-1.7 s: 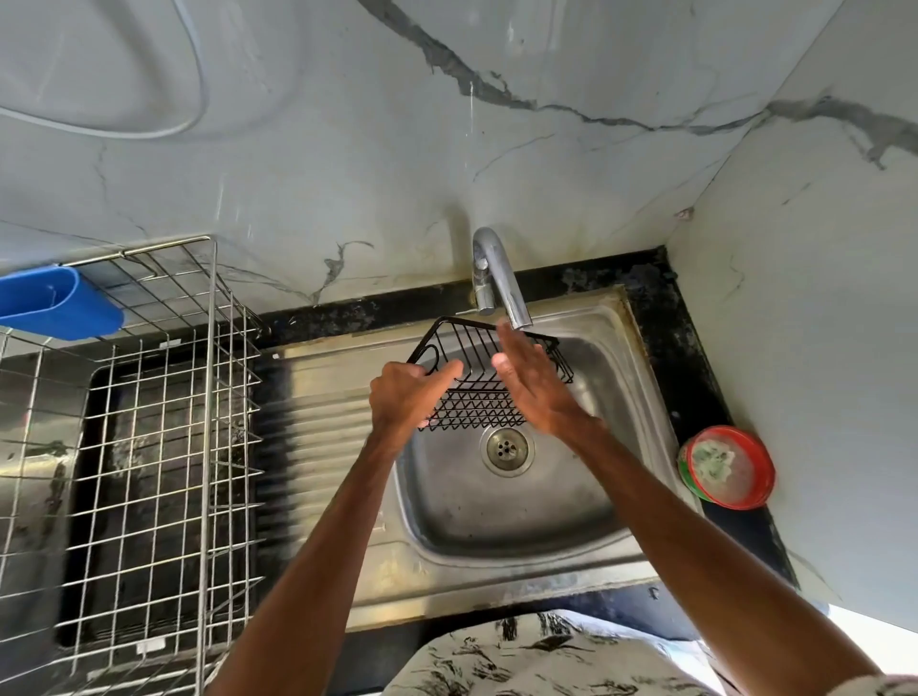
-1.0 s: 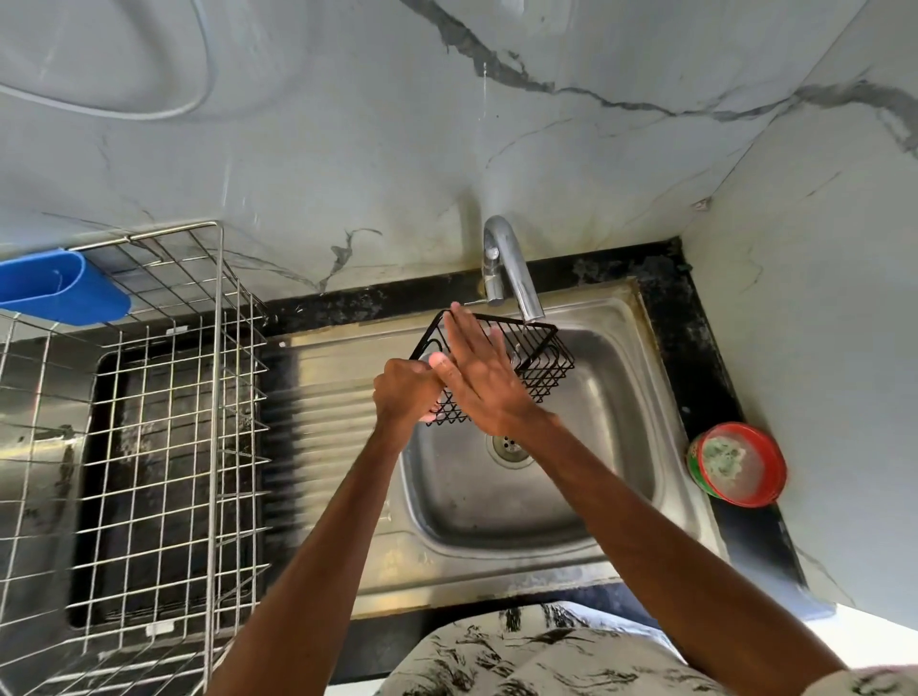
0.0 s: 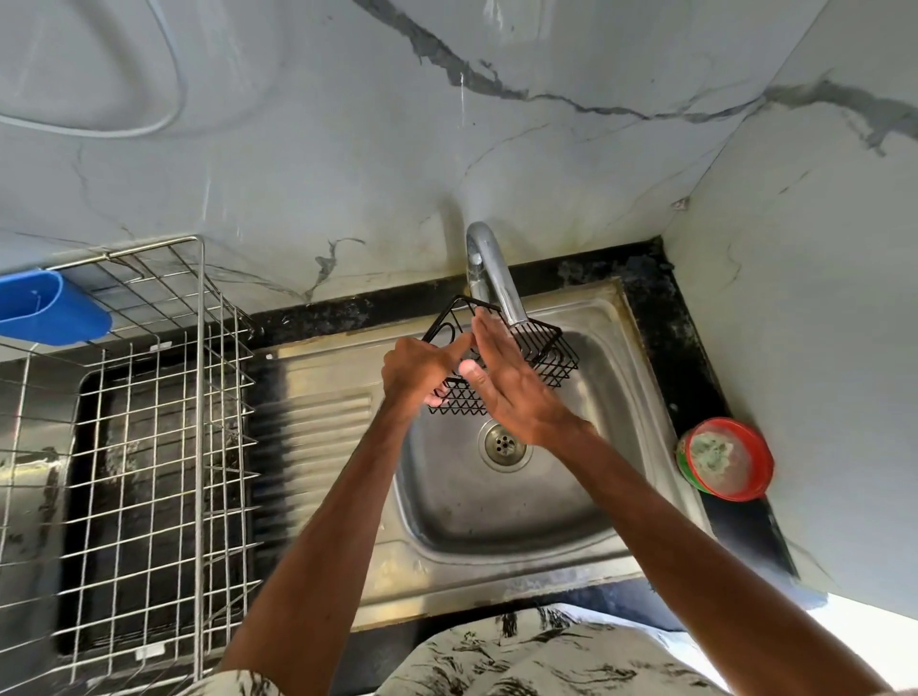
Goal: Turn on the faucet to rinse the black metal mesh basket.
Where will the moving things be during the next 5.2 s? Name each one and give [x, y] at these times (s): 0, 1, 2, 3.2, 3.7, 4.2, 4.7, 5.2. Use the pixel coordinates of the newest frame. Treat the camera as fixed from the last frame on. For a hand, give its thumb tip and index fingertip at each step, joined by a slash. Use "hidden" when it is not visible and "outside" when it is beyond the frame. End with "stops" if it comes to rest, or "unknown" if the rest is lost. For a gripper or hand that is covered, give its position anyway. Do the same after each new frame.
black wire mesh basket: [495, 357] [476, 362] [447, 374] [484, 388] [495, 393] [484, 408] [483, 403] [480, 401]
left hand: [477, 326]/[452, 366] [453, 343]/[433, 370] [418, 363]/[405, 391] [468, 363]/[434, 367] [498, 363]/[476, 371] [479, 388]/[468, 395] [469, 385]/[467, 393] [461, 374]/[448, 381]
right hand: [465, 366]/[479, 316] [520, 371]/[517, 331] [474, 342]/[492, 316] [490, 354]/[531, 326] [484, 366]/[521, 335] [507, 357]/[520, 326] [534, 339]/[536, 338] [464, 387]/[474, 333]

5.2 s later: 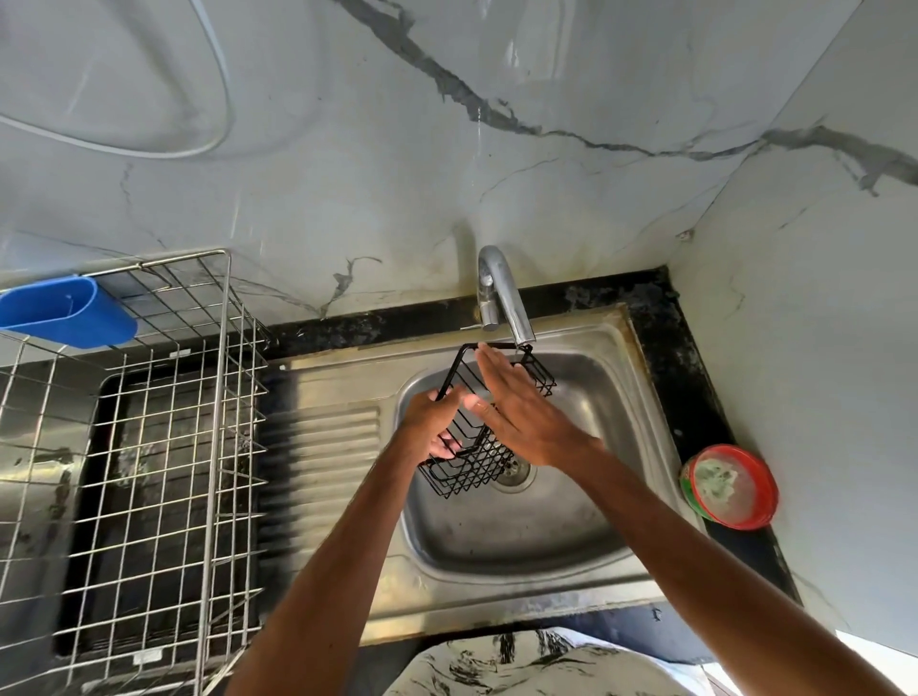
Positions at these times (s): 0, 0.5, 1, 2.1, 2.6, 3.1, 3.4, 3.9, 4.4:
black wire mesh basket: [485, 418] [485, 410] [480, 414] [480, 406] [495, 392] [509, 394] [503, 399] [507, 403] [497, 392]
left hand: [468, 391]/[454, 397] [465, 376]/[461, 389] [458, 383]/[459, 393] [442, 398]/[435, 402] [489, 376]/[433, 371] [490, 399]/[475, 383] [481, 405]/[473, 397] [483, 403]/[470, 397] [467, 396]/[449, 388]
right hand: [471, 402]/[481, 350] [483, 395]/[492, 346] [485, 389]/[493, 345] [502, 377]/[515, 370] [480, 394]/[501, 376] [486, 405]/[496, 387] [514, 362]/[522, 343] [529, 375]/[535, 347] [523, 364]/[527, 337]

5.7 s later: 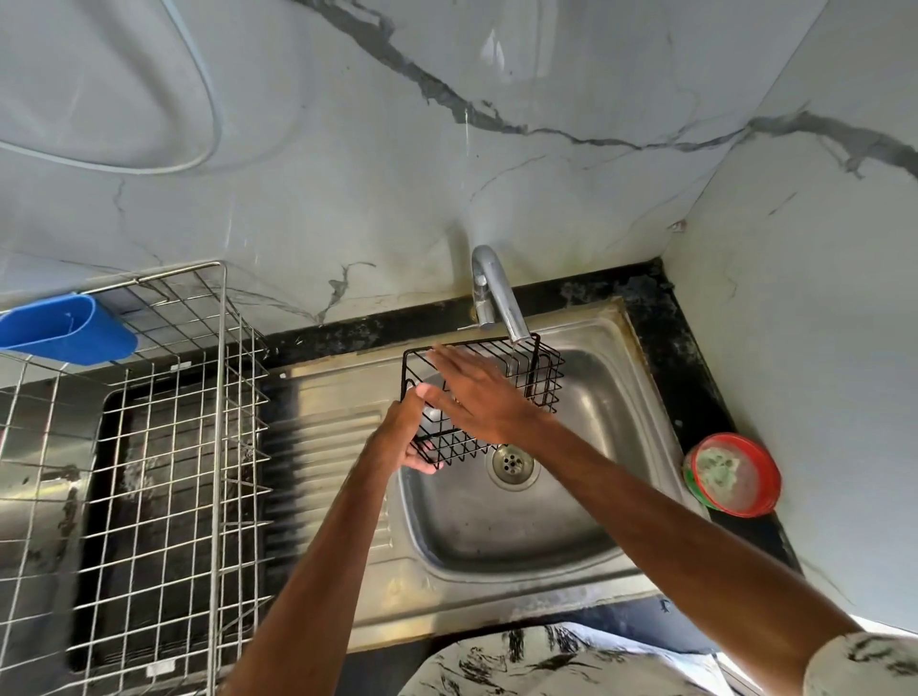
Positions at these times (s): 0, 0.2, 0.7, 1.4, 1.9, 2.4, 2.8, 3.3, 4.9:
black wire mesh basket: [482, 397] [476, 400] [473, 401] [483, 392] [491, 414] [522, 429] [534, 438] [538, 432] [495, 439]
left hand: [432, 377]/[431, 407] [433, 400]/[431, 411] [427, 419]/[422, 420] [427, 411]/[419, 365] [441, 401]/[445, 343] [438, 409]/[431, 404] [464, 402]/[472, 403] [478, 379]/[485, 397] unknown
right hand: [429, 389]/[435, 349] [443, 387]/[437, 352] [526, 335]/[532, 346] [551, 392]/[565, 325] [532, 423]/[520, 419] [533, 422]/[522, 421] [497, 431]/[488, 433] [537, 373]/[537, 363] [491, 375]/[496, 377]

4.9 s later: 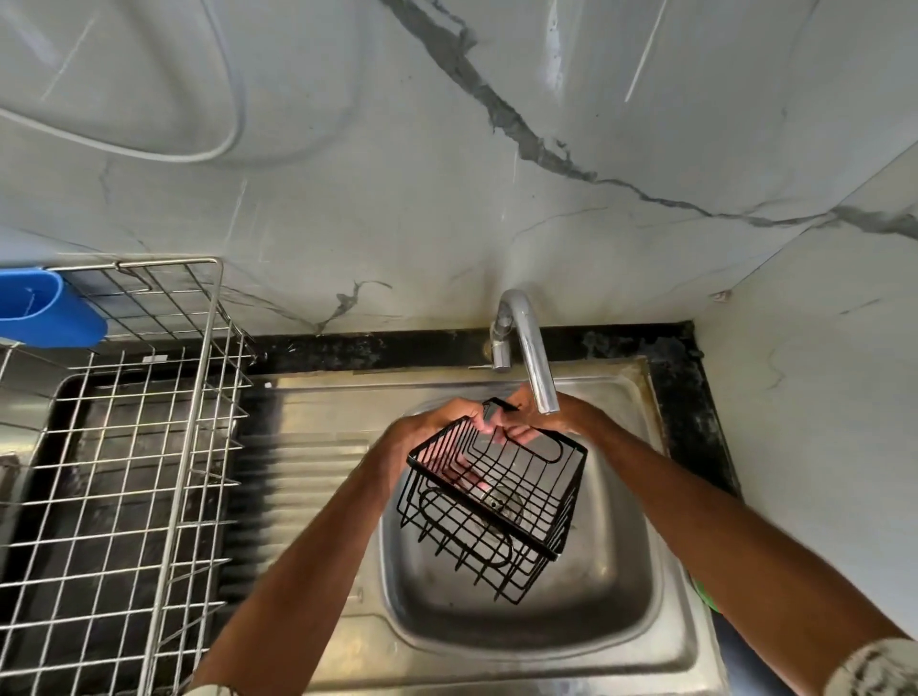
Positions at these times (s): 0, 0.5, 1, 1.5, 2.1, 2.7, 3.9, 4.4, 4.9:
black wire mesh basket: [492, 497] [491, 492] [477, 484] [487, 478] [497, 484] [480, 476] [475, 459] [488, 463] [471, 440]
right hand: [498, 426]/[502, 426] [534, 450]/[535, 457] [514, 451]/[516, 445] [512, 430]/[519, 414] [515, 416]/[511, 429] [525, 449]/[517, 451] [499, 413]/[501, 414] [508, 396]/[508, 393] [538, 476]/[538, 473]

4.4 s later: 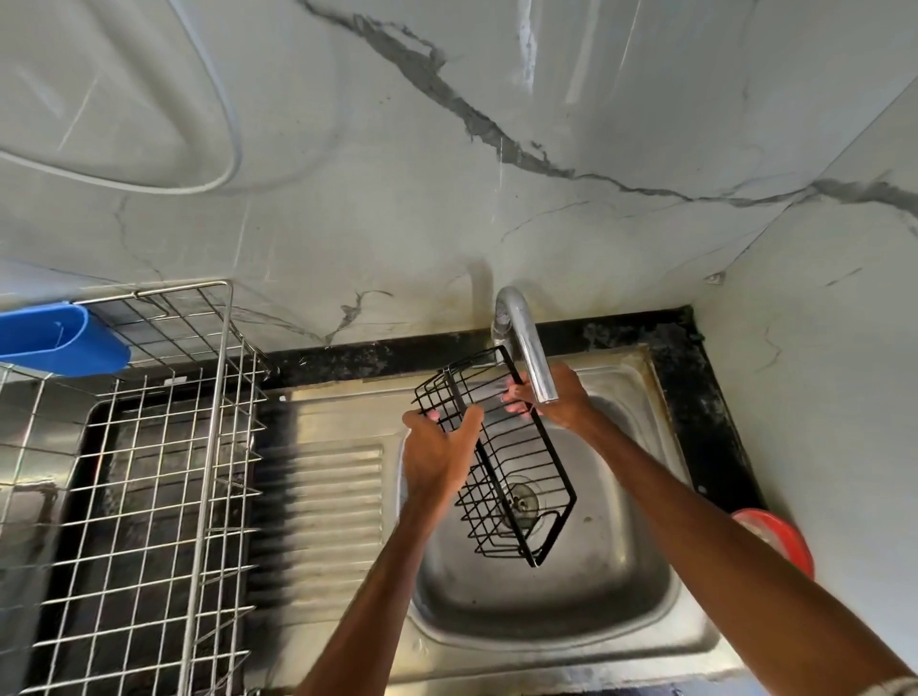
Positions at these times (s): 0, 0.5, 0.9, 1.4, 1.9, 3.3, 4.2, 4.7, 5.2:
black wire mesh basket: [496, 456] [479, 436] [467, 424] [496, 452] [509, 469] [494, 442] [459, 410] [459, 409] [459, 436]
left hand: [482, 399]/[430, 413] [458, 396]/[415, 408] [446, 393]/[403, 403] [468, 387]/[433, 414] [482, 406]/[469, 444] [465, 384]/[425, 404] [452, 406]/[400, 413] [470, 432]/[408, 433] [446, 401]/[396, 396]
right hand: [512, 392]/[512, 389] [549, 468]/[548, 465] [517, 405]/[525, 393] [538, 473]/[510, 424] [512, 457]/[499, 400] [526, 477]/[507, 432] [524, 473]/[516, 456] [527, 429]/[514, 435] [518, 412]/[509, 433]

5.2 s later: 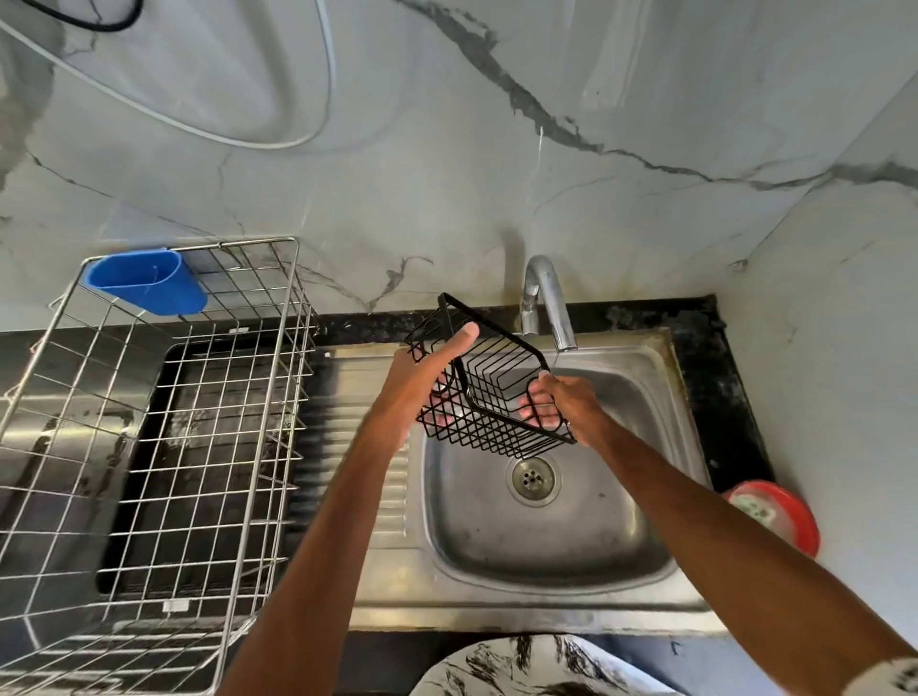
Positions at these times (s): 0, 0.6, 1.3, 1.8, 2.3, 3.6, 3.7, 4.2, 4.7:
black wire mesh basket: [485, 383] [492, 378] [485, 372] [491, 370] [485, 365] [493, 405] [507, 409] [527, 421] [531, 418]
left hand: [477, 327]/[432, 340] [460, 342]/[419, 346] [464, 341]/[423, 341] [470, 340]/[418, 338] [462, 341]/[418, 337] [484, 395]/[432, 397] [445, 382]/[445, 402] [507, 396]/[503, 405] [496, 445]/[504, 442]
right hand: [540, 374]/[530, 394] [550, 389]/[540, 378] [549, 382]/[533, 369] [537, 431]/[528, 411] [527, 408]/[517, 382] [543, 414]/[535, 415] [549, 406]/[543, 409] [566, 367]/[571, 376] [528, 396]/[556, 361]

